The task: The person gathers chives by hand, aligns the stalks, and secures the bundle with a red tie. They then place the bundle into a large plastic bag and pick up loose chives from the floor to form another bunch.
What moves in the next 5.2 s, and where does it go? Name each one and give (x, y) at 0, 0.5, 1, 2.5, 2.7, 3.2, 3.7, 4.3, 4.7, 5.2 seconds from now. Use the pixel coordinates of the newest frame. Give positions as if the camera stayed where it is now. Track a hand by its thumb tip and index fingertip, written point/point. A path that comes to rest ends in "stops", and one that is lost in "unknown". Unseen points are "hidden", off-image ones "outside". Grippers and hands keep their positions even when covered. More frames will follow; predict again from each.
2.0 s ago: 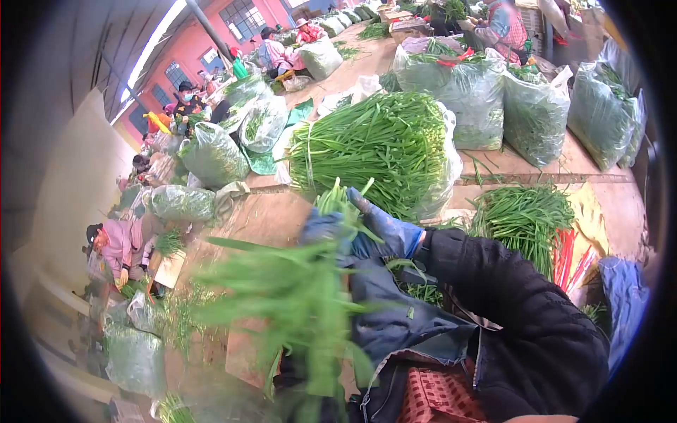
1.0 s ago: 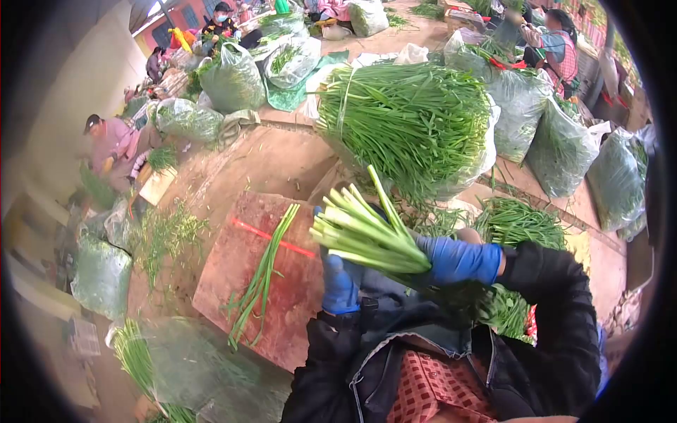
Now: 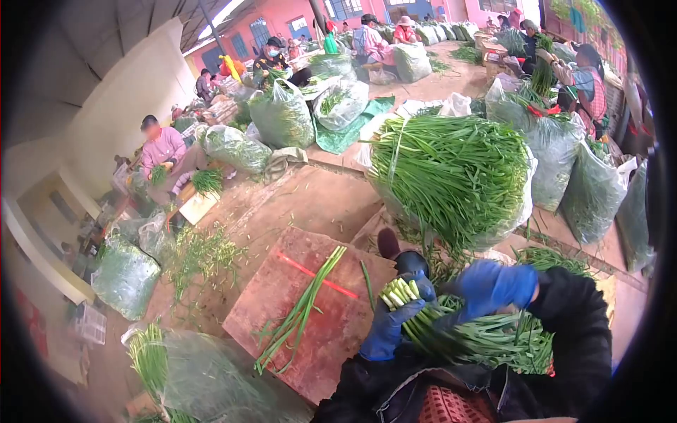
bunch of chives with aligned pale stems: (455, 328) (469, 327) (450, 318) (465, 309) (463, 310) (457, 310) (457, 312) (460, 317) (454, 322) (426, 315)
left hand: (421, 301)/(419, 281) (427, 323)/(431, 312) (406, 276)/(405, 266) (445, 284)/(433, 261) (439, 288)/(427, 266) (439, 276)/(430, 261) (439, 293)/(427, 253) (443, 295)/(437, 265) (433, 296)/(431, 265) (392, 296)/(392, 254)
right hand: (443, 326)/(446, 289) (401, 332)/(405, 307) (435, 333)/(426, 273) (448, 271)/(445, 259) (434, 264)/(437, 258) (441, 298)/(431, 257) (440, 328)/(427, 312) (441, 279)/(447, 275) (510, 165)/(498, 167) (449, 296)/(436, 267)

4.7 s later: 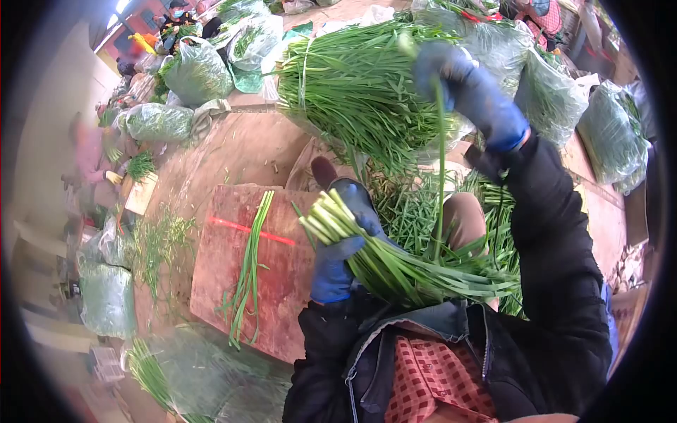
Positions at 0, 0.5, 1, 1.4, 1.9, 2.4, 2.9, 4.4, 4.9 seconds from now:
bunch of chives with aligned pale stems: (397, 268) (356, 268) (341, 245) (266, 262) (195, 254) (239, 244) (246, 244) stops
left hand: (360, 241)/(354, 201) (305, 255)/(300, 198) (349, 263)/(324, 204) (241, 243)/(240, 219) (198, 231)/(193, 219) (254, 233)/(237, 224) (264, 234)/(247, 222) (266, 237)/(246, 218) (271, 238)/(240, 209)
right hand: (431, 60)/(413, 65) (382, 237)/(363, 200) (346, 276)/(326, 251) (331, 228)/(327, 223) (325, 218)/(327, 221) (288, 239)/(270, 232) (288, 239)/(271, 230) (290, 240)/(268, 230) (256, 181)/(253, 182)

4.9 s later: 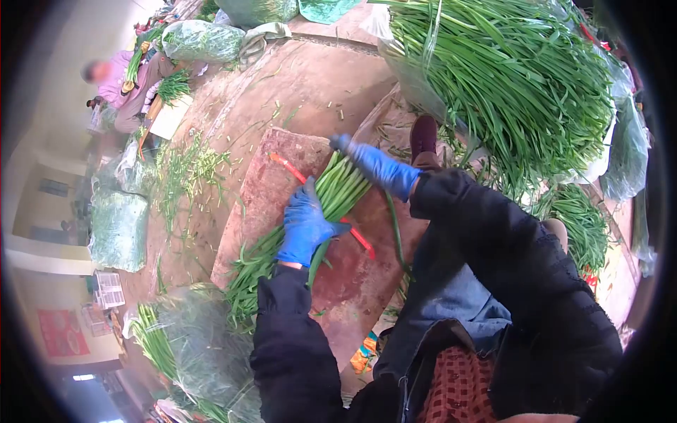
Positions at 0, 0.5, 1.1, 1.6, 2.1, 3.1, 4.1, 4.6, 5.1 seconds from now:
bunch of chives with aligned pale stems: (307, 222) (300, 225) (298, 223) (297, 233) (291, 238) (268, 274) (280, 257) (281, 259) (286, 260)
red tie strip: (325, 205) (319, 194) (305, 196) (313, 196) stops
left hand: (343, 227)/(306, 178) (338, 218)/(317, 192) (324, 216)/(305, 194) (325, 226)/(304, 195) (335, 226)/(302, 187) (288, 294)/(268, 281) (324, 291)/(314, 282) (312, 279)/(314, 270) (252, 305)/(248, 301)
right hand: (344, 148)/(332, 143) (354, 221)/(325, 207) (354, 249)/(336, 243) (363, 245)/(344, 245) (319, 256)/(319, 249) (356, 238)/(339, 226) (327, 214)/(309, 202) (326, 217)/(310, 203) (337, 245)/(298, 216)

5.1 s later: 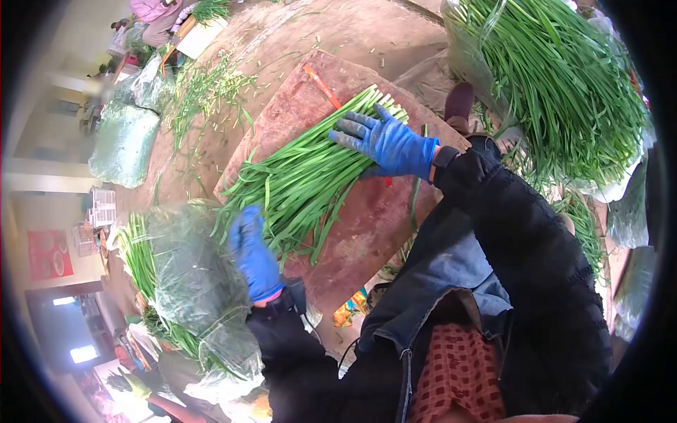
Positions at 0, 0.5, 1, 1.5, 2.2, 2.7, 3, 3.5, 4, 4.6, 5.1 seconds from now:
bunch of chives with aligned pale stems: (312, 172) (332, 175) (336, 153) (331, 158) (354, 166) (344, 174) (344, 174) (344, 174) (344, 174) (344, 174) hidden
large chive bundle in a plastic bag: (545, 90) (545, 90) (545, 90) (545, 90) (545, 90) (545, 90) (545, 90) (545, 90) (545, 90) (558, 80) (567, 76)
short chive leaf piece: (415, 203) (415, 203) (422, 176) (487, 171) hidden hidden hidden hidden hidden hidden hidden
left hand: (260, 219)/(256, 214) (336, 274)/(327, 228) (369, 179)/(346, 100) (358, 157)/(346, 121) (371, 169)/(344, 95) (526, 174)/(525, 116) (564, 214)/(575, 175) (583, 248)/(598, 218) (572, 164)/(560, 139) (537, 60)/(531, 65) (571, 70)/(576, 45)
right hand: (363, 175)/(333, 133) (404, 155)/(377, 99) (425, 183)/(420, 176) (520, 173)/(516, 161) (605, 285)/(608, 273) (574, 315)/(572, 310) (557, 322)/(553, 319) (549, 320)/(547, 317) (583, 296)/(587, 285) (583, 170)/(613, 163) (610, 139)/(618, 123)

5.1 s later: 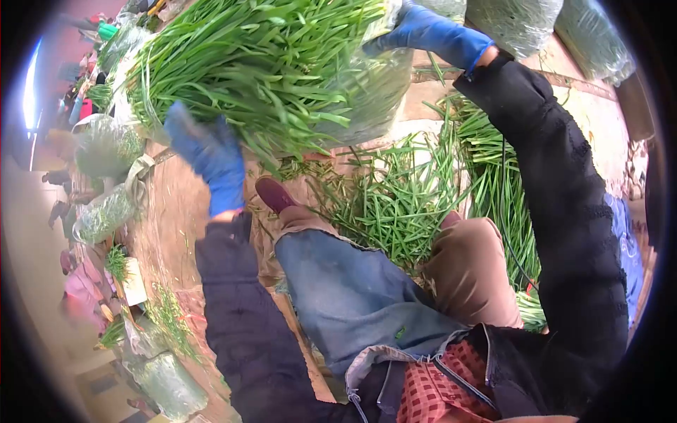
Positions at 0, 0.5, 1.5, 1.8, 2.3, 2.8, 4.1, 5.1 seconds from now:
large chive bundle in a plastic bag: (270, 74) (279, 71) (280, 77) (268, 58) (281, 58) (282, 65) (257, 88) (270, 85)
left hand: (225, 115)/(182, 103) (224, 57)/(199, 40) (235, 80)/(202, 63) (225, 103)/(192, 82) (232, 148)/(200, 119) (232, 151)/(203, 125) (210, 131)/(174, 126) (232, 133)/(198, 121)
right hand: (367, 51)/(358, 9) (391, 147)/(378, 134) (344, 179)/(350, 175) (452, 167)/(455, 165) (524, 219)/(518, 220) (518, 228)/(513, 228) (390, 52)/(381, 49) (409, 64)/(410, 56)

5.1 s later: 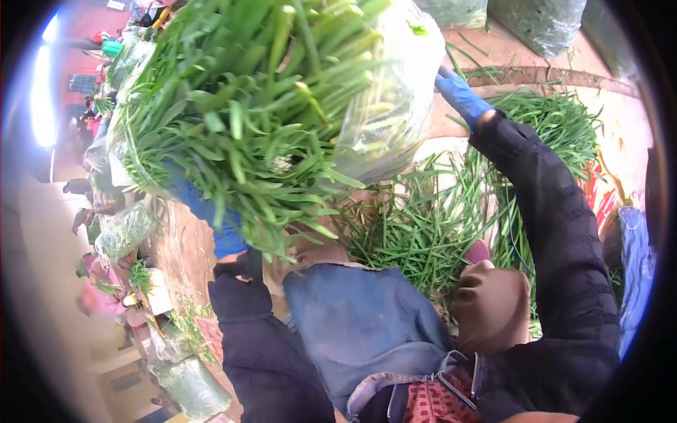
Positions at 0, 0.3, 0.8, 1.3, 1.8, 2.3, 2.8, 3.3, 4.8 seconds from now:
large chive bundle in a plastic bag: (275, 106) (276, 102) (265, 89) (279, 101) stops
left hand: (224, 173)/(185, 162) (229, 190)/(182, 177) (226, 202)/(183, 181) (209, 271)/(185, 252) (472, 352)/(489, 299) (538, 220)/(533, 201) (484, 233)/(479, 228) (486, 250)/(480, 243) (552, 163)/(531, 151)
right hand: (428, 74)/(429, 64) (485, 99)/(476, 76) (457, 171)/(442, 41) (465, 215)/(473, 106) (605, 242)/(602, 224) (600, 239)/(607, 213) (524, 158)/(510, 129) (526, 191)/(516, 163) (543, 190)/(544, 160)

